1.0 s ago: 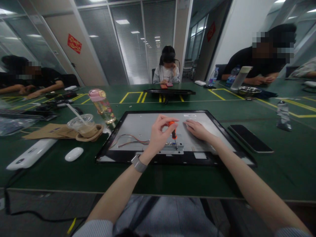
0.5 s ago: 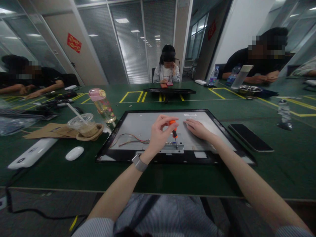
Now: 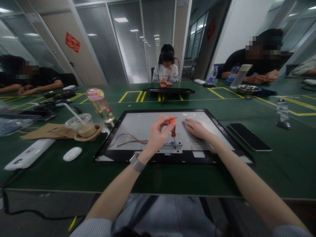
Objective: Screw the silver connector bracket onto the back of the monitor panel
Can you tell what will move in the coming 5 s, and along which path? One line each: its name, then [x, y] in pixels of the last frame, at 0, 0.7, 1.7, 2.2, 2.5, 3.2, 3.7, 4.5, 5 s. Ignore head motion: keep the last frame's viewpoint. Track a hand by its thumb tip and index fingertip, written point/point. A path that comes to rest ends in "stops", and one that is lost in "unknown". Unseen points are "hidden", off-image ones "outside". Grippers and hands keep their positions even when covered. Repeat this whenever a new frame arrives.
left hand: [174, 123]/[177, 119] [170, 120]/[176, 119] [172, 121]/[176, 119] [179, 124]/[168, 123] [170, 120]/[174, 120] [176, 122]/[174, 121] [174, 121]/[177, 119] [174, 121]/[177, 120] [177, 123]/[171, 123]

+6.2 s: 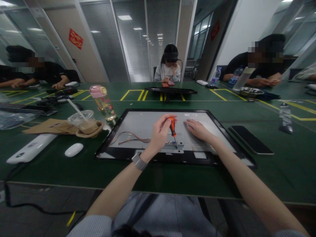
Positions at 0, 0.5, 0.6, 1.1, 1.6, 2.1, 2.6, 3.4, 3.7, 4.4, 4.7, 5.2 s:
left hand: [172, 118]/[177, 119] [172, 118]/[178, 116] [171, 118]/[178, 115] [178, 122]/[178, 120] [172, 119]/[178, 116] [179, 123]/[178, 119] [178, 122]/[179, 119] [180, 122]/[177, 120] [175, 120]/[177, 118] [180, 124]/[175, 119] [176, 122]/[179, 119] [177, 122]/[177, 120]

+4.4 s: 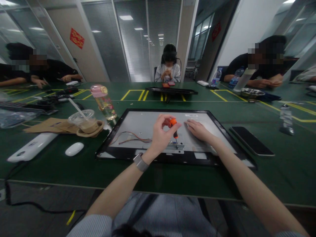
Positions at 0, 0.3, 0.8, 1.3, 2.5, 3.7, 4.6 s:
left hand: [180, 124]/[175, 120] [177, 123]/[179, 119] [178, 122]/[178, 120] [175, 121]/[178, 119] [174, 120]/[180, 118] [174, 119]/[179, 118] [172, 118]/[178, 119]

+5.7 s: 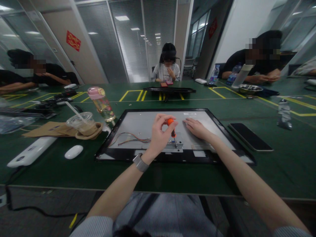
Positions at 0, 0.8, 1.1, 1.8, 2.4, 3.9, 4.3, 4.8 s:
orange and black screwdriver: [173, 131] [174, 131] [174, 131] [175, 131] [162, 124] [158, 128] [157, 129] [155, 129]
left hand: [177, 121]/[176, 120] [172, 119]/[178, 118] [176, 121]/[177, 119] [175, 123]/[183, 114] [169, 120]/[167, 113] [155, 114]/[160, 113] [158, 121]/[160, 118] [151, 116]/[157, 117]

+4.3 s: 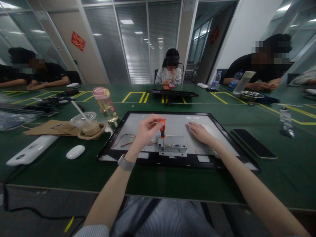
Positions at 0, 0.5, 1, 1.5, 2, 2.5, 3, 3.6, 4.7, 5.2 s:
orange and black screwdriver: [162, 132] [160, 131] [160, 132] [159, 132] [159, 133] [160, 133] [162, 132] [174, 136] [177, 137] [176, 136]
left hand: [164, 124]/[165, 121] [156, 119]/[162, 120] [157, 120]/[162, 119] [155, 120]/[161, 119] [154, 119]/[161, 118] [161, 122]/[162, 120] [164, 124]/[166, 116] [176, 131]/[175, 124] [177, 133]/[184, 126] [173, 129]/[180, 124]

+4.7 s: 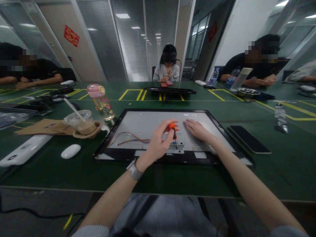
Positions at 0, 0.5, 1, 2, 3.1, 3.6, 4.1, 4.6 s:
left hand: [174, 130]/[181, 123] [169, 126]/[177, 121] [169, 125]/[173, 121] [170, 125]/[171, 123] [172, 128]/[175, 121] [170, 125]/[173, 121] [171, 126]/[174, 121] [168, 125]/[173, 118]

